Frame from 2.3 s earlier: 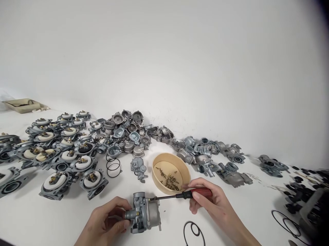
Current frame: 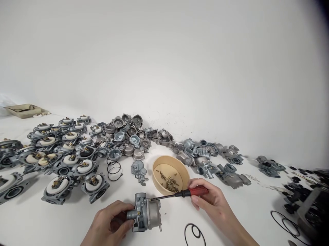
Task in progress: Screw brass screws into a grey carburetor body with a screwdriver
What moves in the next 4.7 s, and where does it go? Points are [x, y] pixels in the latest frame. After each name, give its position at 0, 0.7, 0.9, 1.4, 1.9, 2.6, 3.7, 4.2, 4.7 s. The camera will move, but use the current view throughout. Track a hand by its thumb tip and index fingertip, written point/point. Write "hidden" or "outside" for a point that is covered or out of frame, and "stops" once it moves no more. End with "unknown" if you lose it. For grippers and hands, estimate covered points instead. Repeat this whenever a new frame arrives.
grey carburetor body: [145, 213] [145, 216] [145, 218] [145, 220] [144, 217] [145, 223] stops
small brass screw: [152, 200] [152, 202] [154, 203] [155, 206] [155, 202] [158, 211] [157, 211] stops
left hand: [132, 220]/[136, 211] [131, 225]/[135, 220] [131, 225]/[136, 223] [134, 227]/[135, 222] [133, 226]/[134, 221] [134, 224]/[135, 219] [131, 224]/[132, 217] stops
right hand: [193, 193]/[190, 189] [193, 193]/[189, 191] [193, 192]/[190, 190] [195, 192]/[191, 190] [195, 185]/[192, 187] [197, 181]/[196, 191] [194, 183]/[192, 193] [193, 182]/[191, 192] [195, 185]/[190, 191]

